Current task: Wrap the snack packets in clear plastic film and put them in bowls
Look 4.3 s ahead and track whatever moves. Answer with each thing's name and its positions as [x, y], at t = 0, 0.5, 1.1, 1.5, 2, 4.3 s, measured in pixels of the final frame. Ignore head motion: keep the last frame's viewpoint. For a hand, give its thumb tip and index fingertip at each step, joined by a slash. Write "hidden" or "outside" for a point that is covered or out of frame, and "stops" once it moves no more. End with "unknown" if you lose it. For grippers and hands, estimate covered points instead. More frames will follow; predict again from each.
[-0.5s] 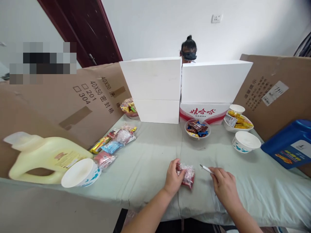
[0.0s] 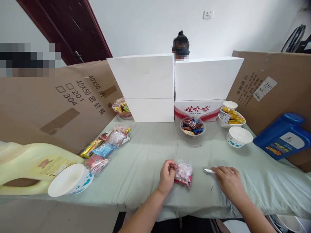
red snack packet: [183, 175] [181, 174] [185, 178] [185, 178] [184, 181] [210, 117]
clear plastic film: [183, 172] [190, 173] [185, 178] [184, 173] [175, 169] [177, 174]
white utility knife: [213, 172] [228, 175] stops
left hand: [174, 169]/[175, 164] [183, 178]/[182, 171] [155, 169]/[153, 168] [176, 179]/[180, 170] [177, 184]/[181, 175] [175, 187]/[178, 188]
right hand: [217, 173]/[210, 169] [202, 176]/[199, 173] [196, 204]/[194, 205] [202, 177]/[193, 170] [189, 174]/[186, 168] [207, 117]/[209, 116]

